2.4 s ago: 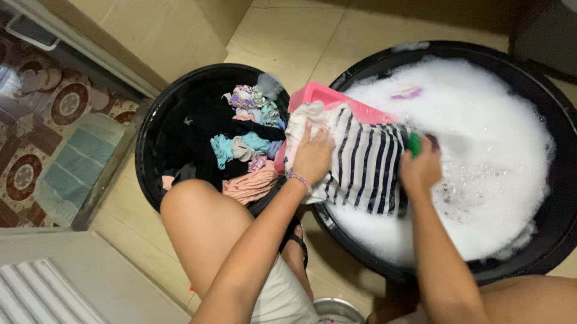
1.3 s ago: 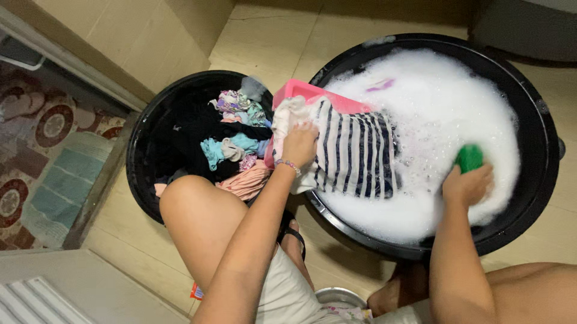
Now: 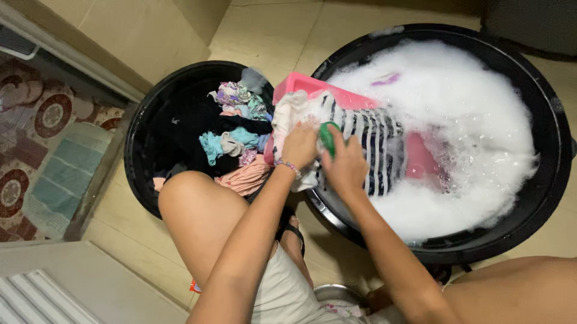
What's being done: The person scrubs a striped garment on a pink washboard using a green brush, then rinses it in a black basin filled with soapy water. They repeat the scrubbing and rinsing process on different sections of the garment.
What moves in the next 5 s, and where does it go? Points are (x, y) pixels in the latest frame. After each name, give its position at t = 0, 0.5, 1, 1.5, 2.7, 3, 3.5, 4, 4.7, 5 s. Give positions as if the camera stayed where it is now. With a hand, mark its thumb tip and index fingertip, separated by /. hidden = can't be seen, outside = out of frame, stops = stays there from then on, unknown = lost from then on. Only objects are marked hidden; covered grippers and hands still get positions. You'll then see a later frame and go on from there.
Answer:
navy and white striped shirt: (353, 137) (327, 145) (335, 153) (342, 153) (333, 159) (364, 150) (366, 154) (342, 156) (339, 150) (337, 155)
green scrub brush: (328, 139) (342, 129) (374, 133) (424, 151) (334, 130) (328, 132) (320, 132) (366, 132) (468, 152) (440, 159)
left hand: (314, 142)/(319, 132) (317, 146)/(318, 138) (282, 108)/(274, 103) (301, 106)/(300, 93) (308, 133)/(301, 135) (310, 132)/(303, 133) (309, 126)/(304, 131) (309, 133)/(304, 134) (280, 76)/(285, 76) (290, 125)/(272, 119)
right hand: (345, 153)/(354, 131) (337, 142)/(346, 118) (363, 127)/(365, 115) (415, 145)/(422, 142) (343, 143)/(352, 125) (340, 149)/(345, 128) (334, 144)/(339, 121) (357, 147)/(369, 122) (448, 157)/(477, 156) (425, 162)/(438, 154)

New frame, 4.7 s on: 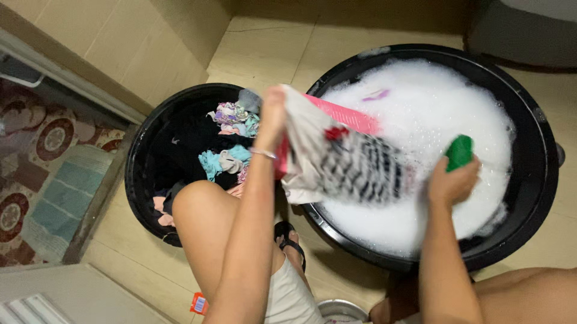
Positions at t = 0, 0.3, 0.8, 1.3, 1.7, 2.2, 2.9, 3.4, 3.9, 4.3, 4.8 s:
navy and white striped shirt: (338, 157) (336, 162) (334, 152) (330, 150) (329, 153) (329, 155) (335, 153) (357, 172) (356, 186) (372, 197) (489, 152)
green scrub brush: (460, 155) (434, 162) (394, 150) (378, 136) (385, 133) (369, 131) (363, 153) (344, 94) (303, 145) stops
left hand: (280, 90)/(284, 90) (290, 135)/(272, 130) (281, 112)/(278, 109) (285, 112)/(281, 110) (285, 115)/(281, 115) (287, 116)/(281, 114) (287, 115)/(282, 118) (343, 164)/(338, 152) (358, 173)/(355, 163) (375, 187)/(374, 165) (403, 84)/(388, 82)
right hand: (441, 160)/(469, 158) (420, 166)/(432, 158) (378, 154)/(387, 136) (367, 142)/(374, 118) (370, 134)/(379, 113) (366, 138)/(385, 131) (357, 166)/(363, 145) (345, 82)/(341, 89) (310, 134)/(317, 139) (411, 166)/(411, 164) outside

